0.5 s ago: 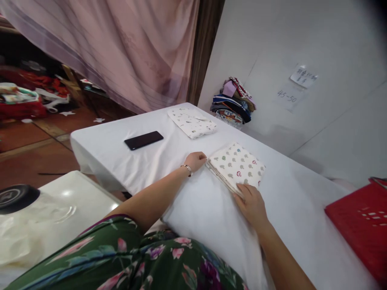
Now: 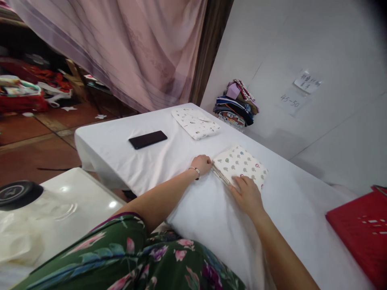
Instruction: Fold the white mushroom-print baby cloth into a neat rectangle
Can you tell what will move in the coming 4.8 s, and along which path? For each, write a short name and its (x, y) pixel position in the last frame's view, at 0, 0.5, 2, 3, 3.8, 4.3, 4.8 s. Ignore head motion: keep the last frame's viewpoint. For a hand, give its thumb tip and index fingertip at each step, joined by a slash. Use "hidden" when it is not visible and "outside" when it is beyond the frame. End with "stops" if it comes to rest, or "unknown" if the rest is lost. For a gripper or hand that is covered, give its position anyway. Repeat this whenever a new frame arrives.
left hand: (211, 165)/(210, 166) (210, 164)/(212, 163) (215, 164)/(215, 166) (213, 166)/(214, 167) (214, 163)/(212, 168) (212, 163)/(211, 165) (227, 167)/(226, 159)
right hand: (231, 185)/(232, 178) (228, 170)/(226, 170) (220, 174)/(221, 168) (220, 168)/(218, 161) (219, 171)/(216, 164) (230, 173)/(231, 167) (233, 172)/(233, 165)

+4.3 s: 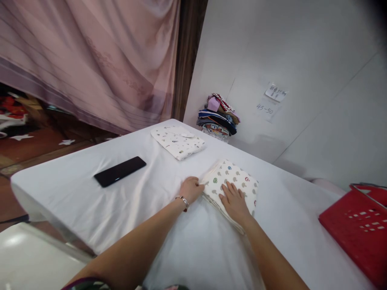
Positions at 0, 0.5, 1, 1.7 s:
left hand: (201, 186)/(200, 189) (218, 188)/(216, 178) stops

